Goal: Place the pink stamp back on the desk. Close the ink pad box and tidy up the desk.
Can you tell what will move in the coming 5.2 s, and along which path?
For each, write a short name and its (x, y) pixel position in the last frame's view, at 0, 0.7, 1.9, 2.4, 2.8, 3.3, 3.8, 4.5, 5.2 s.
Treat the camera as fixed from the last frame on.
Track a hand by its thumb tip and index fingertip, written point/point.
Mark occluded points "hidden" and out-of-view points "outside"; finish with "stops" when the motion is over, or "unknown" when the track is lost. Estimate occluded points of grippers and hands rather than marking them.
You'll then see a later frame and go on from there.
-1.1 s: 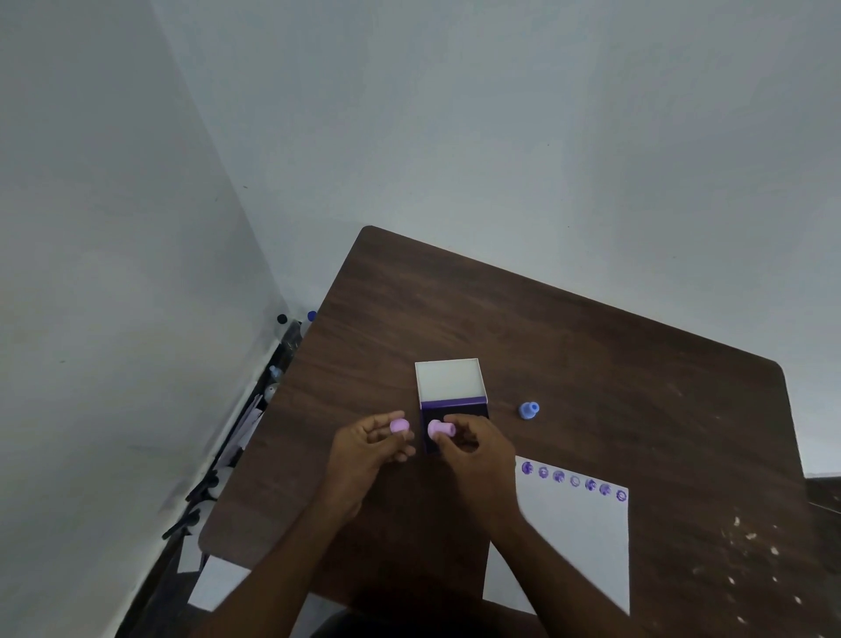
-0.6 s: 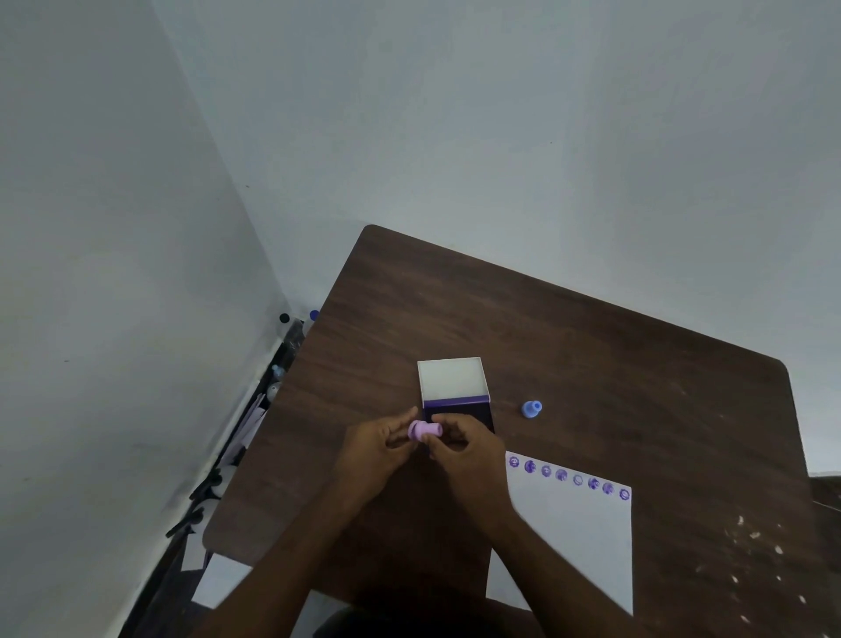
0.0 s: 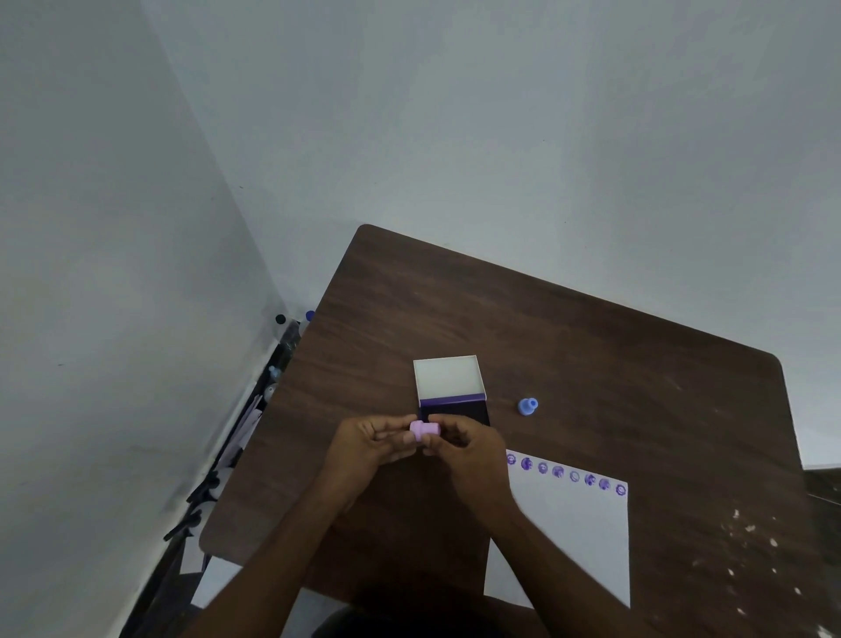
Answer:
pink stamp: (426, 430) (433, 424) (543, 423) stops
ink pad box with white lid: (451, 397) (451, 397) (451, 397) (451, 397) (451, 397) (451, 397) (451, 397) (454, 399) (459, 419)
left hand: (414, 440)/(417, 422) (411, 435)/(407, 404) (514, 427)/(501, 425) (517, 431)/(503, 429) (517, 432)/(502, 427) (512, 424)/(501, 429) (449, 399)/(453, 401) (411, 358)/(427, 367) (397, 378)/(414, 397)
right hand: (424, 435)/(432, 424) (431, 430)/(441, 418) (542, 415)/(542, 428) (534, 420)/(539, 425) (536, 423)/(545, 424) (535, 417)/(543, 422) (474, 404)/(485, 384) (480, 384)/(480, 362) (505, 396)/(501, 404)

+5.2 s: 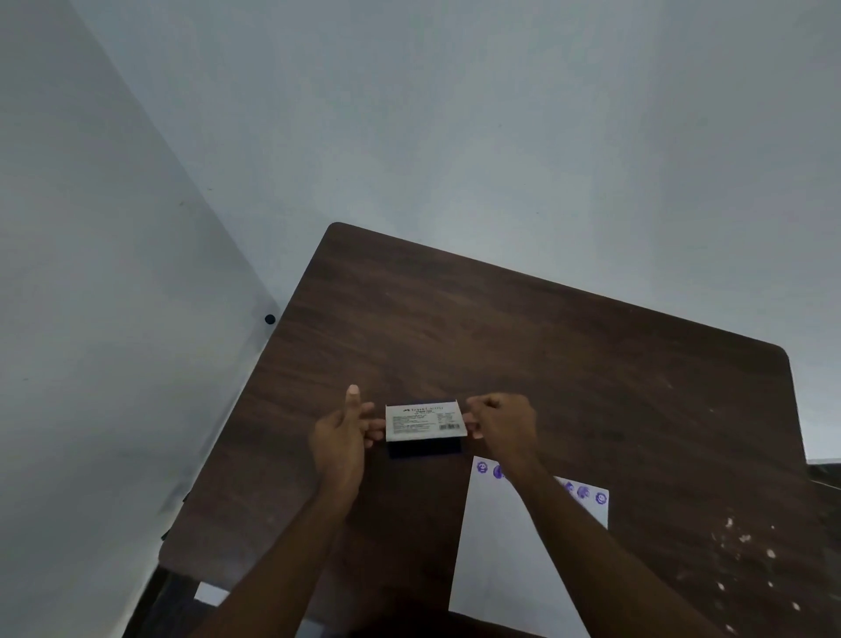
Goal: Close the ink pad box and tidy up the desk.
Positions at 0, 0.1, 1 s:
left hand: (351, 389)/(374, 406) (361, 397)/(374, 413) (395, 425)/(383, 401)
right hand: (474, 402)/(469, 411) (471, 411)/(467, 420) (463, 428)/(467, 421)

